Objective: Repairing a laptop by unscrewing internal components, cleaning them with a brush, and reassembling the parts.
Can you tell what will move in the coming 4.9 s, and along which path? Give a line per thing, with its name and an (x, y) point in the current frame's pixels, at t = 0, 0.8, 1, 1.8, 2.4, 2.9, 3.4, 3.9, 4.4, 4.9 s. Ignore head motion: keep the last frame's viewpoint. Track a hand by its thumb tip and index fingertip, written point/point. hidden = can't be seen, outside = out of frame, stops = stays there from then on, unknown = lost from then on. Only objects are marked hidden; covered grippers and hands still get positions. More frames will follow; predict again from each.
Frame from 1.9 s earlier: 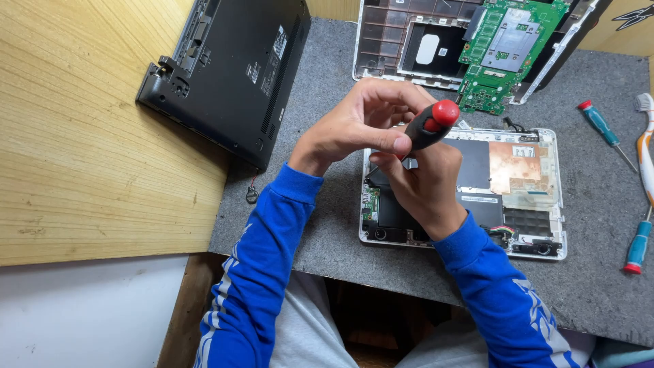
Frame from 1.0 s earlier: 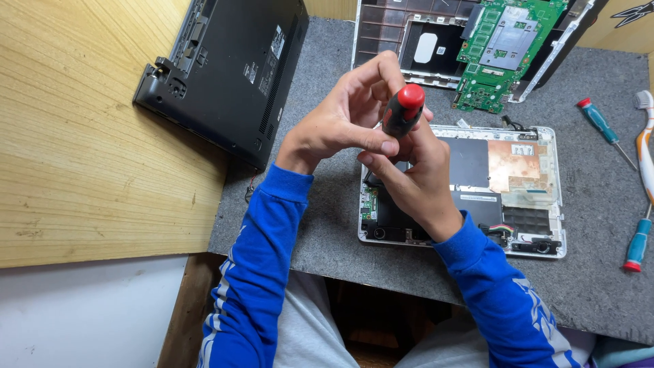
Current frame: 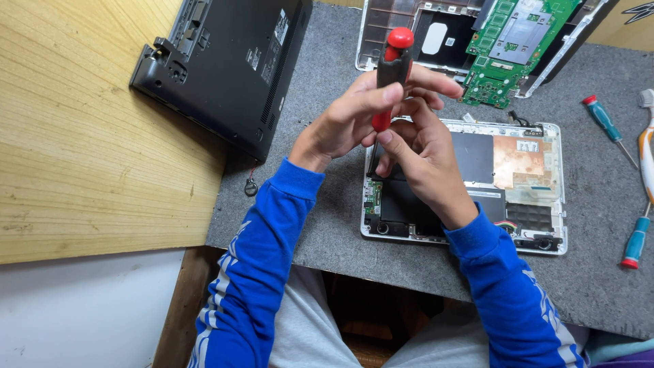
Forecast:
red and black screwdriver: (388, 97) (391, 108) (398, 118) (396, 85) (583, 59) (573, 56) (643, 78) (641, 69) (589, 136) (554, 135)
left hand: (400, 96)/(449, 93) (370, 66)/(431, 97) (392, 112)/(434, 98) (378, 59)/(443, 74) (454, 133)/(446, 148) (452, 130)/(431, 142) (323, 138)/(328, 122) (390, 137)/(396, 123) (420, 129)/(422, 129) (438, 142)/(441, 142)
right hand: (380, 132)/(385, 117) (375, 150)/(361, 147) (361, 162)/(376, 158) (379, 146)/(378, 147) (492, 87)/(488, 97) (485, 89)/(482, 90) (564, 74)/(559, 76) (542, 89)/(544, 89) (504, 158)/(510, 157) (490, 159)/(494, 158)

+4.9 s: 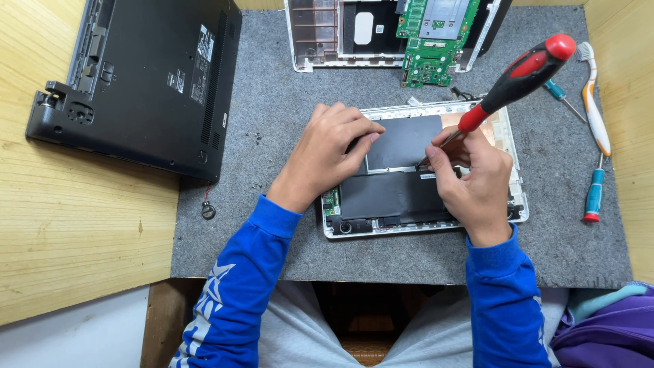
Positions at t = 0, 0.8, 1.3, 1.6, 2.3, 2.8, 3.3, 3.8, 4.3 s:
red and black screwdriver: (486, 107) (499, 115) (477, 103) (479, 121) (494, 106) (551, 101) (495, 113) (484, 118) (485, 124)
left hand: (377, 133)/(381, 133) (553, 113)/(574, 78) (488, 126)/(494, 82) (486, 142)/(507, 102) (469, 125)/(486, 93) (430, 118)/(444, 120) (428, 140)/(445, 129) (457, 140)/(477, 108) (464, 147)/(486, 115)
right hand: (431, 141)/(436, 140) (443, 162)/(457, 172) (427, 155)/(431, 164) (428, 152)/(427, 125) (440, 143)/(446, 113) (468, 135)/(492, 102) (439, 150)/(450, 123) (436, 149)/(445, 121) (440, 152)/(451, 123)

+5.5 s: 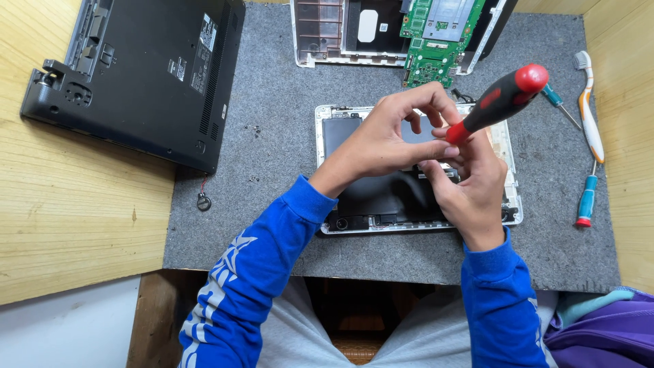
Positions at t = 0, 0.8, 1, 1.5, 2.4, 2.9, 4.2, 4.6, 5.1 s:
red and black screwdriver: (470, 125) (483, 108) (480, 117) (495, 118) (570, 120) (520, 97) (557, 83) (561, 87) (553, 90)
left hand: (459, 153)/(458, 123) (457, 130)/(474, 94) (455, 128)/(468, 102) (452, 120)/(462, 102) (422, 131)/(416, 129) (259, 162)/(258, 161) (262, 174)/(281, 156) (346, 182)/(333, 130) (359, 189)/(351, 130)
right hand: (426, 157)/(441, 130) (419, 153)/(429, 128) (430, 152)/(431, 138) (436, 147)/(440, 122) (485, 132)/(507, 113) (470, 128)/(481, 119) (521, 133)/(522, 110) (539, 142)/(534, 123) (529, 142)/(526, 126)

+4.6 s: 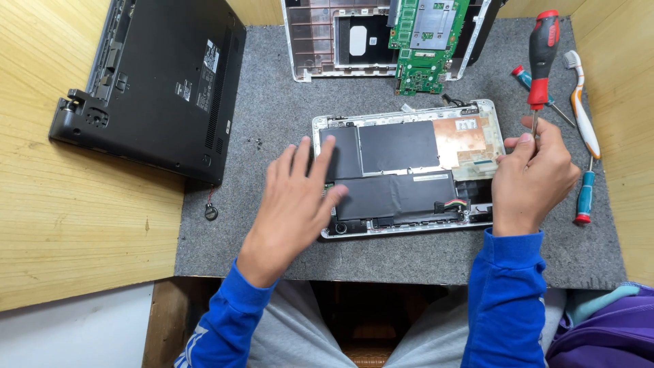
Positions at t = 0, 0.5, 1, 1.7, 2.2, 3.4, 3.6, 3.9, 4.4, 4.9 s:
red and black screwdriver: (540, 87) (534, 88) (528, 93) (516, 104) (509, 113) (462, 80) stops
black L-shaped laptop battery: (384, 196) (384, 196) (389, 179) (391, 171) (354, 101) (355, 119) (360, 121) (336, 118) (358, 135) (340, 136)
white and orange toothbrush: (579, 105) (579, 105) (579, 105) (579, 105) (579, 105) (416, 127) (405, 123) (402, 125) (426, 106) (416, 109)
open white laptop chassis: (411, 171) (404, 164) (398, 159) stops
left hand: (344, 187)/(329, 138) (357, 193)/(347, 137) (393, 226)/(401, 151) (400, 212)/(396, 152) (380, 125)/(341, 69) (318, 80)/(377, 91) (322, 77)/(387, 103) (308, 67)/(381, 92) (327, 82)/(393, 114) (307, 76)/(372, 105)
right hand: (529, 140)/(523, 122) (519, 141)/(516, 125) (534, 148)/(534, 128) (528, 150)/(529, 131) (514, 152)/(524, 145) (442, 126)/(433, 118) (397, 125)/(416, 108) (402, 128)/(420, 121) (426, 106)/(450, 102) (419, 111)/(439, 117)

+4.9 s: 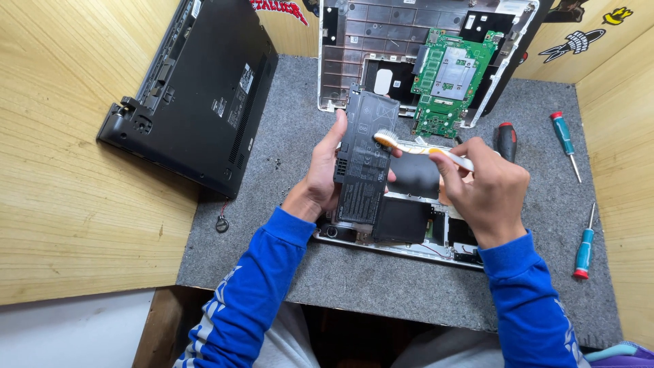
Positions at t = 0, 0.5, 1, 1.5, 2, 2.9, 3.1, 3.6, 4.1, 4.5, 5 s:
black L-shaped laptop battery: (365, 169) (375, 168) (391, 169) (389, 172) (398, 180) (395, 174) (376, 158) (371, 166) (369, 154) (378, 154) (377, 154)
white and orange toothbrush: (433, 151) (422, 153) (422, 172) (422, 166) (430, 171) (444, 147) (426, 180) (430, 145) (423, 144) (405, 176) (406, 168)
left hand: (339, 110)/(394, 143) (348, 125)/(390, 156) (371, 120)/(417, 140) (367, 117)/(392, 128) (374, 139)/(386, 125) (374, 127)/(391, 155) (351, 106)/(392, 124) (349, 118)/(392, 131) (355, 112)/(381, 110) (360, 111)/(396, 128) (357, 111)/(396, 133)
right hand: (436, 154)/(454, 162) (425, 156)/(452, 138) (430, 169)/(442, 175) (427, 163)/(439, 168) (432, 168)/(443, 168) (449, 151)/(459, 158) (427, 175)/(439, 172) (433, 147)/(439, 151) (430, 151)/(430, 149) (419, 174)/(417, 173) (420, 171)/(415, 169)

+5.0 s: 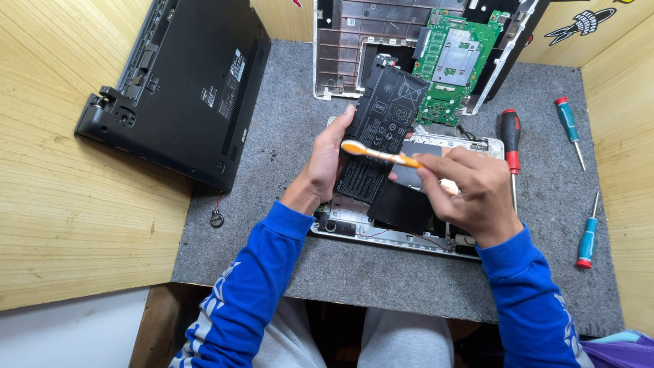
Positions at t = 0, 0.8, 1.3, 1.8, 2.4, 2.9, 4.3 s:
black L-shaped laptop battery: (376, 146) (376, 147) (364, 140) (314, 112) (304, 110) (306, 113) (331, 142)
white and orange toothbrush: (407, 160) (428, 140) (415, 174) (438, 139) (438, 143) (449, 138) (427, 193)
left hand: (355, 101)/(396, 124) (344, 100)/(394, 122) (338, 97)/(389, 110) (268, 86)/(327, 74) (267, 85)/(309, 77) (267, 92)/(310, 83) (316, 90)/(345, 83)
right hand: (421, 163)/(416, 162) (440, 147)/(434, 144) (427, 178)/(429, 180) (446, 151)/(452, 145) (441, 150)/(443, 161) (452, 146)/(455, 152) (419, 205)/(420, 173)

